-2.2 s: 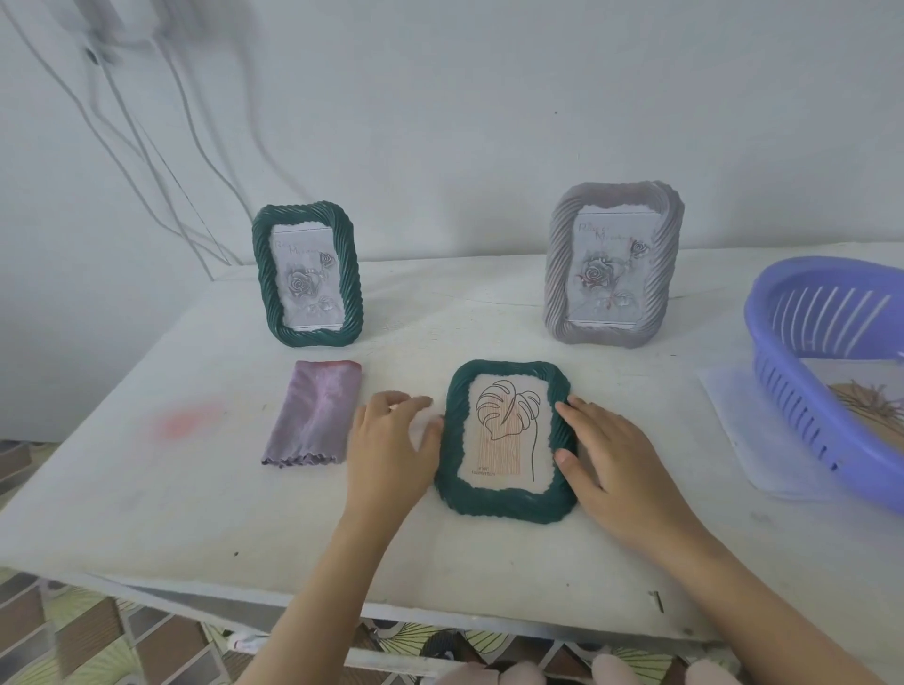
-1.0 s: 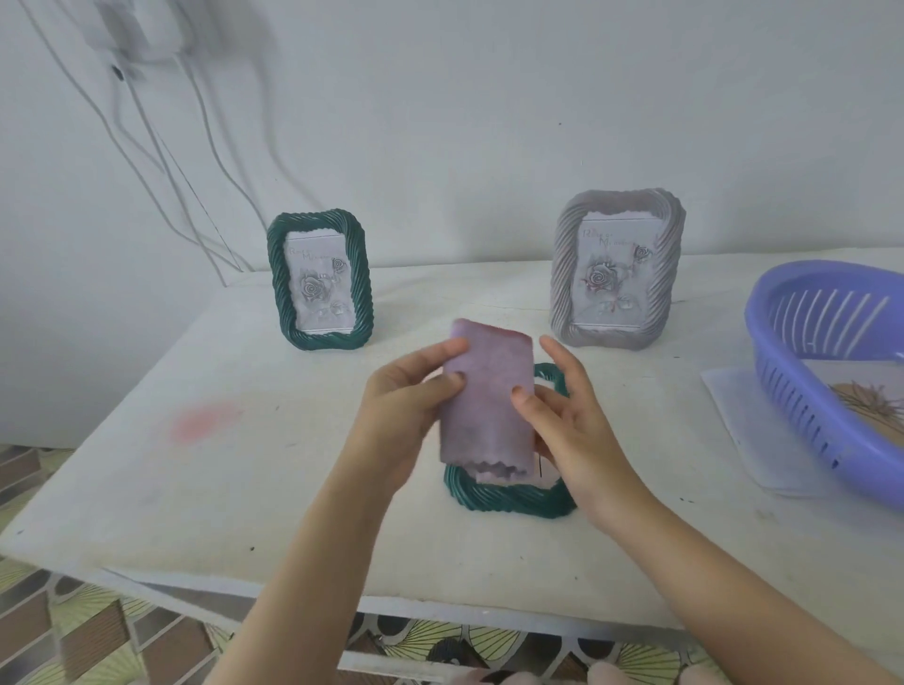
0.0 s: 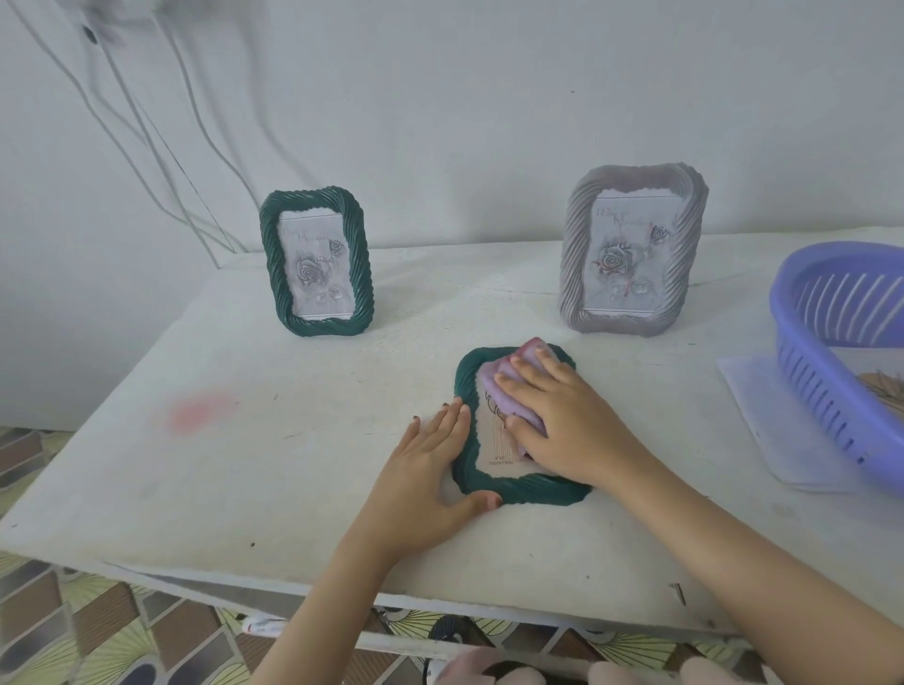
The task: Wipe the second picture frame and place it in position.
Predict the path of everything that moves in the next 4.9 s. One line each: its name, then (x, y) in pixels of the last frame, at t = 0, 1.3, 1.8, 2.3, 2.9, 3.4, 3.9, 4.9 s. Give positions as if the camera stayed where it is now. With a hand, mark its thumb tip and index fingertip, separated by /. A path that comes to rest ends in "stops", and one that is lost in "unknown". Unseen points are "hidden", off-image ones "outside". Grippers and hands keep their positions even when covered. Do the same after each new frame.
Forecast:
purple cloth: (511, 388) (561, 457) (542, 447) (391, 432) (349, 433) stops
green picture frame with leaf drawing: (508, 428) (508, 428) (508, 428) (508, 428) (524, 428) (517, 410) (504, 363) (456, 230)
left hand: (503, 494)/(470, 396) (503, 496)/(471, 396) (511, 441)/(471, 389) (379, 400)/(357, 371) (507, 501)/(481, 398) (442, 416)/(439, 349) (432, 375)/(435, 304) (403, 261)/(404, 196)
right hand: (508, 414)/(494, 370) (553, 469)/(524, 436) (554, 413)/(544, 382) (559, 418)/(564, 375) (565, 421)/(577, 394) (560, 422)/(572, 377) (555, 348)/(559, 303) (507, 191)/(492, 159)

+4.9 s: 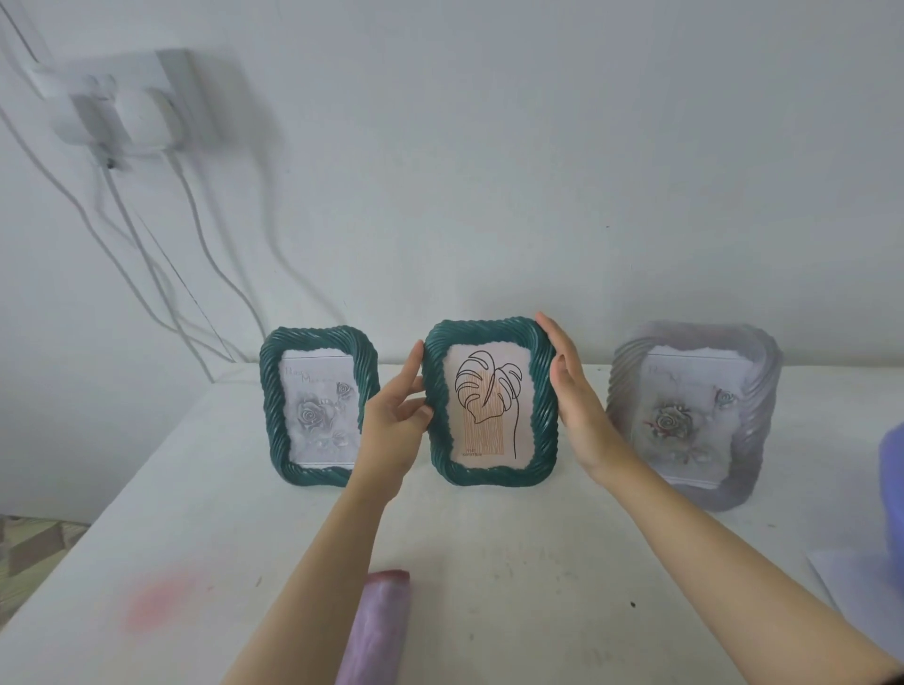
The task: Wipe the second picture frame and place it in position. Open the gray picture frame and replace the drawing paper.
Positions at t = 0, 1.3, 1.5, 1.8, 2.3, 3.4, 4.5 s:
gray picture frame: (692, 414) (696, 435) (694, 493) (687, 527) (648, 629) outside outside
brown cardboard frame backing: hidden hidden hidden hidden (663, 637) outside outside
paper with rose drawing: (688, 415) (689, 434) (682, 482) (665, 512) hidden hidden hidden
left hand: (420, 411)/(425, 343) (614, 488)/(620, 394) (590, 540)/(601, 442) (622, 553)/(589, 447) (565, 524)/(571, 478) outside/(530, 554) outside/(535, 548)
right hand: (549, 354)/(530, 315) (770, 472)/(788, 410) (774, 536)/(812, 467) (772, 596)/(862, 536) outside/(763, 611) outside/(652, 564) outside/(623, 563)

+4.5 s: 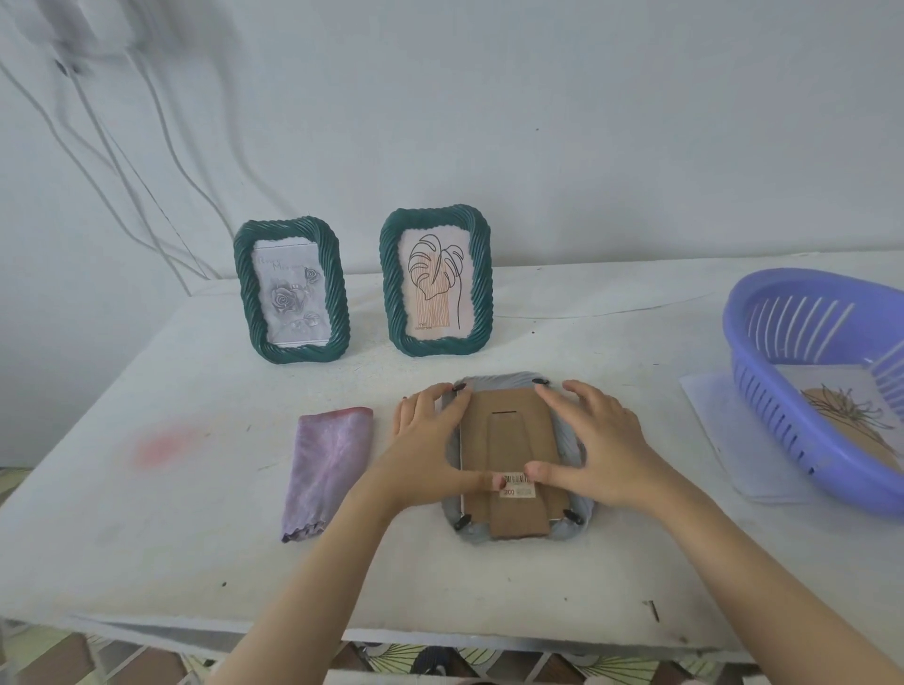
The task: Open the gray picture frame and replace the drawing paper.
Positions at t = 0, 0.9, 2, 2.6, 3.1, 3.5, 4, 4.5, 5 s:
left hand: (503, 476)/(470, 379) (488, 542)/(481, 532) (506, 520)/(455, 415) (507, 520)/(453, 420) (507, 521)/(451, 408) (506, 520)/(467, 408) (508, 523)/(479, 414) (507, 523)/(485, 425) (510, 511)/(468, 413)
right hand: (521, 471)/(533, 379) (563, 542)/(557, 527) (542, 446)/(539, 408) (542, 430)/(543, 407) (543, 433)/(540, 391) (543, 455)/(542, 402) (538, 444)/(539, 393) (545, 427)/(549, 383) (548, 438)/(535, 415)

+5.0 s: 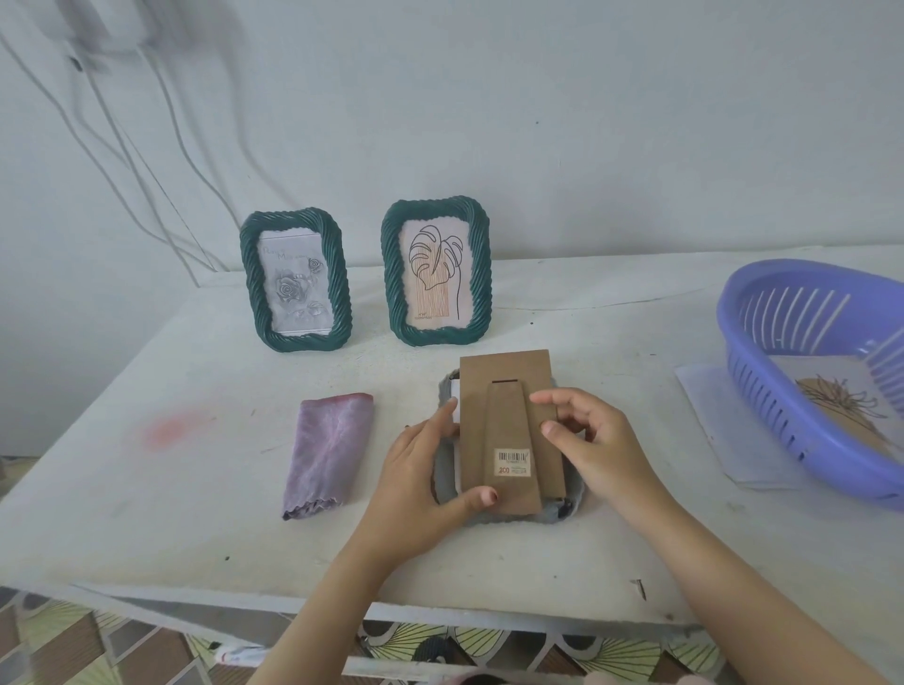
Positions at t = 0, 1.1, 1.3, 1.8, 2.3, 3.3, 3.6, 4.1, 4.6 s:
brown cardboard frame backing: (511, 429) (627, 438) (644, 439) stops
paper with rose drawing: hidden (503, 435) (503, 435) (500, 434) (502, 430) (619, 390) (655, 391) (744, 413) (759, 438)
purple plastic basket: (826, 377) (826, 377) (826, 377) (826, 377) (826, 377) (826, 377) outside outside outside
left hand: (502, 490)/(463, 397) (481, 487)/(466, 423) (482, 488)/(471, 425) (482, 492)/(471, 430) (482, 494)/(467, 423) (562, 405)/(586, 377) (606, 400)/(627, 379) (702, 414)/(713, 389) (734, 444)/(730, 407)
right hand: (541, 422)/(528, 399) (665, 422)/(641, 403) (647, 427)/(623, 410) (531, 432)/(522, 401) (542, 438)/(543, 427) (734, 405)/(705, 377) (853, 458)/(813, 440) outside/(893, 356) (889, 423)/(832, 390)

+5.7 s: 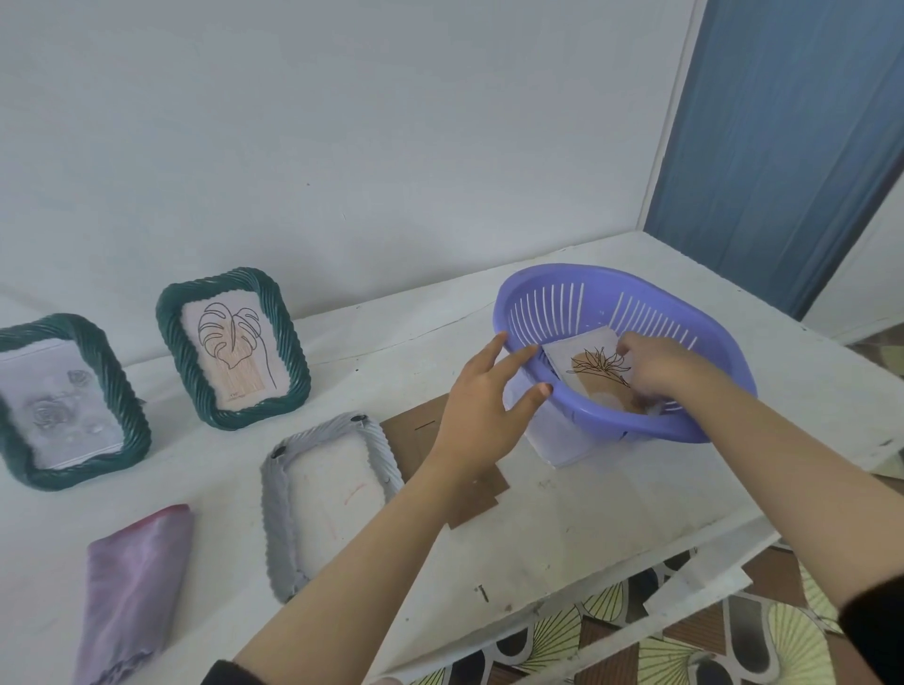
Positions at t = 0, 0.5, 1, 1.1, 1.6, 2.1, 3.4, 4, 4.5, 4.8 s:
brown cardboard frame backing: (431, 452) (431, 452) (431, 452) (431, 452) (431, 452) (431, 452) (431, 452) (424, 459) (405, 426) (338, 495)
paper with tan plant drawing: (599, 370) (579, 310) (452, 355) (429, 374) (319, 487) (306, 503) (243, 532) stops
purple plastic basket: (623, 350) (603, 352) stops
left hand: (549, 380)/(538, 337) (526, 342)/(527, 312) (436, 346)/(399, 305) (404, 363)/(355, 304) (305, 472)/(302, 457) (302, 501)/(281, 472) (310, 519)/(283, 473) (329, 597)/(265, 483) stops
right hand: (644, 393)/(621, 353) (630, 320)/(626, 279) (492, 373)/(496, 349) (486, 378)/(481, 360) (389, 458)/(369, 449) (369, 476)/(357, 449) (405, 448)/(408, 425) (424, 463)/(443, 401) (433, 396)/(427, 374) (376, 462)/(388, 442)

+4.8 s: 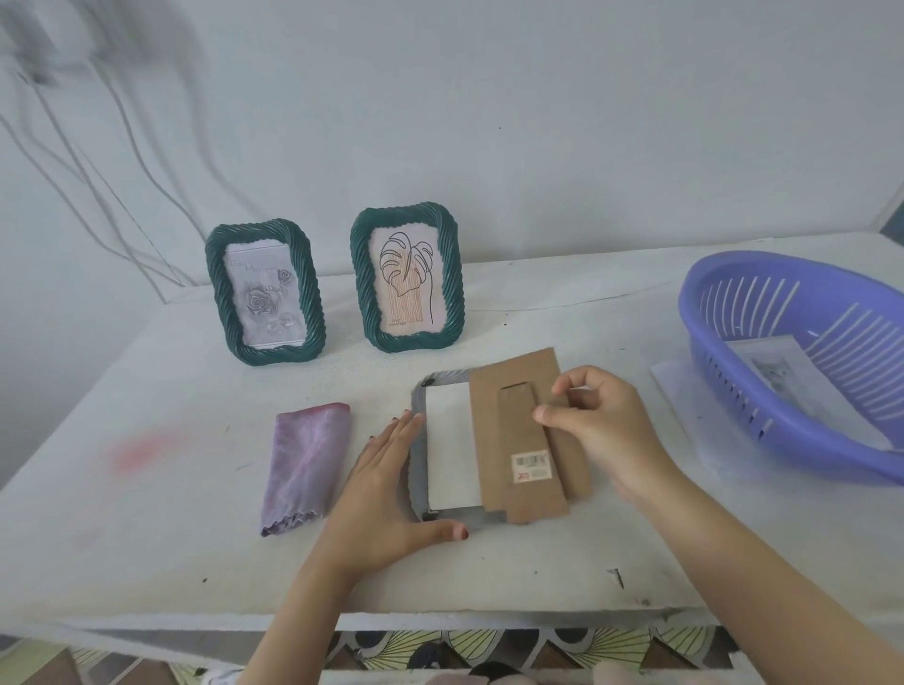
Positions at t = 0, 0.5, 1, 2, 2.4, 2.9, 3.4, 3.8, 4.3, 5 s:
brown cardboard frame backing: (525, 435) (477, 437) (477, 441) (475, 446) stops
left hand: (474, 532)/(422, 407) (474, 534)/(418, 407) (476, 534)/(426, 413) (446, 470)/(425, 411) (458, 428)/(425, 373) (462, 434)/(427, 363) (463, 438)/(440, 376) (467, 441)/(440, 378) (464, 430)/(444, 378) (432, 393)/(440, 380)
right hand: (532, 416)/(553, 399) (483, 415)/(500, 400) (482, 417)/(497, 377) (484, 431)/(500, 402) (476, 437)/(501, 396) (479, 442)/(511, 357) (478, 442)/(502, 361) (477, 444)/(499, 366) (478, 448)/(498, 367) (502, 392)/(497, 369)

